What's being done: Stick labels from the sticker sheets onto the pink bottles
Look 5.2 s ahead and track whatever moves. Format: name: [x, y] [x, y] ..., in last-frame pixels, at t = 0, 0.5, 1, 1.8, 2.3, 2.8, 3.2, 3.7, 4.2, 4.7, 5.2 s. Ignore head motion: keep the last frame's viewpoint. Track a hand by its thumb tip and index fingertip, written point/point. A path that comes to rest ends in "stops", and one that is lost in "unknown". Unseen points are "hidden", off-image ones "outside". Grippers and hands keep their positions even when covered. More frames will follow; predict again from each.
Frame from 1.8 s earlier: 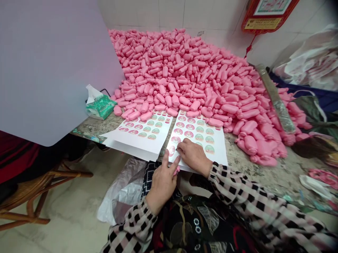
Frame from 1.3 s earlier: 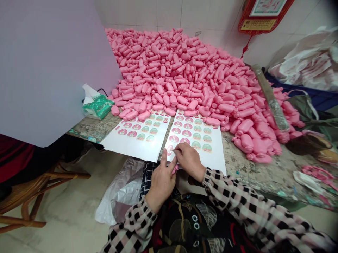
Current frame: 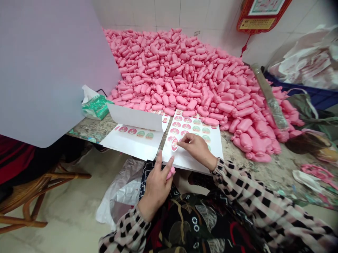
pink bottle: [171, 172] [169, 162] [171, 163] [144, 193] hidden hidden hidden hidden hidden hidden hidden
partly used sticker sheet: [193, 137] [193, 137] [193, 137] [193, 137] [193, 137] [193, 137] [193, 137] [196, 131] [190, 138] [168, 151] [170, 150]
pink oval sticker: [175, 144] [171, 162] [171, 164] hidden hidden hidden hidden hidden hidden hidden hidden
small peeling blade: hidden hidden hidden [187, 165] [192, 169] [208, 158] [206, 158] [202, 157] hidden hidden hidden
left hand: [172, 171]/[173, 157] [162, 145]/[176, 147] [165, 146]/[178, 147] [152, 197]/[151, 195] unknown
right hand: [178, 142]/[182, 145] [177, 159]/[182, 162] [177, 160]/[181, 163] [181, 170]/[182, 165] [187, 171]/[187, 172] [210, 159]/[206, 157] [202, 172]/[196, 162] [206, 159]/[199, 158] [191, 122]/[184, 117] [192, 119]/[186, 117] [198, 117]/[194, 114]

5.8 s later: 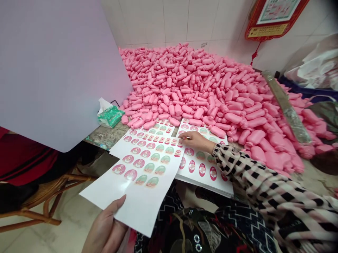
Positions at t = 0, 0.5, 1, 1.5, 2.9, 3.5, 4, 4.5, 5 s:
partly used sticker sheet: [142, 172] [138, 145] [144, 140] stops
small peeling blade: [186, 138] [193, 142] [205, 136] hidden hidden hidden hidden hidden hidden
left hand: [132, 197]/[131, 186] [131, 161]/[129, 150] [137, 148]/[137, 143] [140, 155]/[139, 170] [224, 152]/[219, 147] stops
right hand: [182, 141]/[178, 139] [189, 144]/[184, 140] [204, 138]/[201, 134] [217, 136]/[217, 130] [232, 143]/[230, 145] [230, 144]/[230, 146] stops

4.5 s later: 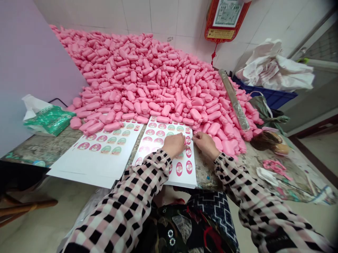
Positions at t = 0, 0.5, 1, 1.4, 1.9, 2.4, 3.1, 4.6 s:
pink bottle: hidden hidden hidden hidden [179, 139] [169, 157] [170, 162] hidden
pink oval sticker: [188, 141] [188, 141] [188, 141] [188, 140] [191, 136] [171, 157] [171, 164] hidden
left hand: [189, 147]/[184, 142] [190, 147]/[184, 141] [189, 148]/[186, 138] [191, 148]/[187, 136] [188, 140]/[184, 132] [163, 139]/[177, 145] [177, 150]/[181, 146] unknown
right hand: [194, 138]/[194, 141] [193, 137]/[193, 139] [190, 138]/[194, 140] [191, 138]/[194, 140] [195, 132]/[198, 137] [176, 154]/[180, 156] [176, 157]/[179, 159] [219, 147]/[221, 141]

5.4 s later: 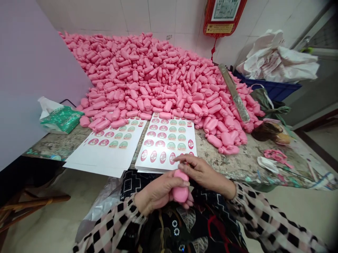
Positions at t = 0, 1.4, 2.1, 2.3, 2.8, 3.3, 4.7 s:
pink bottle: [181, 186] [191, 158] [191, 158] [191, 158] [191, 158] [191, 159] [177, 153]
pink oval sticker: [191, 144] [191, 144] [191, 144] [191, 144] [191, 144] [190, 144] [177, 152]
left hand: [187, 184]/[191, 183] [195, 164]/[194, 151] [195, 164]/[194, 151] [195, 164]/[194, 152] [195, 165]/[195, 152] [194, 168]/[197, 154] [169, 134]/[186, 141]
right hand: [184, 162]/[177, 161] [199, 142]/[197, 143] [197, 142]/[196, 144] [196, 140]/[195, 142] [196, 143]/[198, 145] [194, 142]/[198, 145] [182, 151]/[187, 154]

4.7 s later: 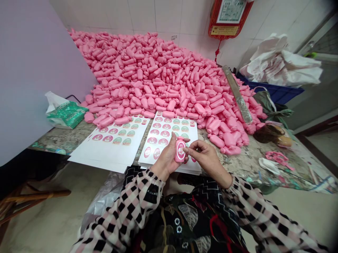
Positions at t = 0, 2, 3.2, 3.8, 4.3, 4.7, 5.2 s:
pink bottle: hidden [203, 153] [195, 177] [196, 177] [195, 175] [196, 175] [185, 158]
pink oval sticker: hidden [194, 156] [194, 156] [194, 156] [194, 156] [194, 156] [204, 143]
left hand: [173, 132]/[189, 139] [146, 197]/[149, 198] [191, 181]/[198, 165] [190, 181]/[199, 163] [189, 180]/[202, 162] [191, 178]/[202, 161] [194, 159]/[195, 154]
right hand: [186, 149]/[190, 152] [214, 159]/[212, 152] [202, 153]/[201, 155] [201, 155]/[200, 157] [198, 155]/[201, 158] [197, 153]/[202, 156] [207, 145]/[211, 147]

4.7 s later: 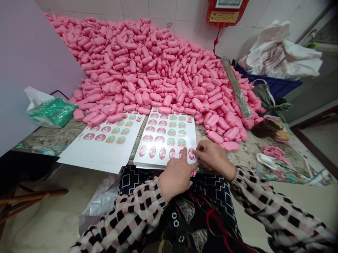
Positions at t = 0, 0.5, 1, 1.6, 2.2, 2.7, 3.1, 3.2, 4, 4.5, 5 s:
pink bottle: [193, 173] [182, 157] [178, 165] [178, 164] [172, 180] hidden hidden hidden hidden hidden hidden
pink bottle: [230, 146] [230, 146] [230, 146] [230, 146] [230, 146] [226, 146] [220, 148] [206, 156] [182, 176] stops
pink oval sticker: [191, 153] [201, 141] [178, 165] [179, 166] [173, 179] hidden hidden hidden hidden hidden hidden
small peeling blade: hidden hidden hidden hidden [192, 163] hidden hidden hidden [189, 152] [189, 154] hidden
left hand: [188, 176]/[200, 158] [191, 159]/[192, 153] [172, 145]/[188, 152] [188, 168]/[188, 156] [184, 184]/[180, 178] unknown
right hand: [194, 151]/[199, 153] [205, 143]/[209, 145] [186, 164]/[190, 166] [186, 168]/[189, 169] [187, 164]/[189, 164] [230, 151]/[226, 145] [220, 154]/[220, 144] [208, 160]/[208, 149] [191, 152]/[190, 152] [190, 153]/[189, 154] [190, 156]/[188, 158]

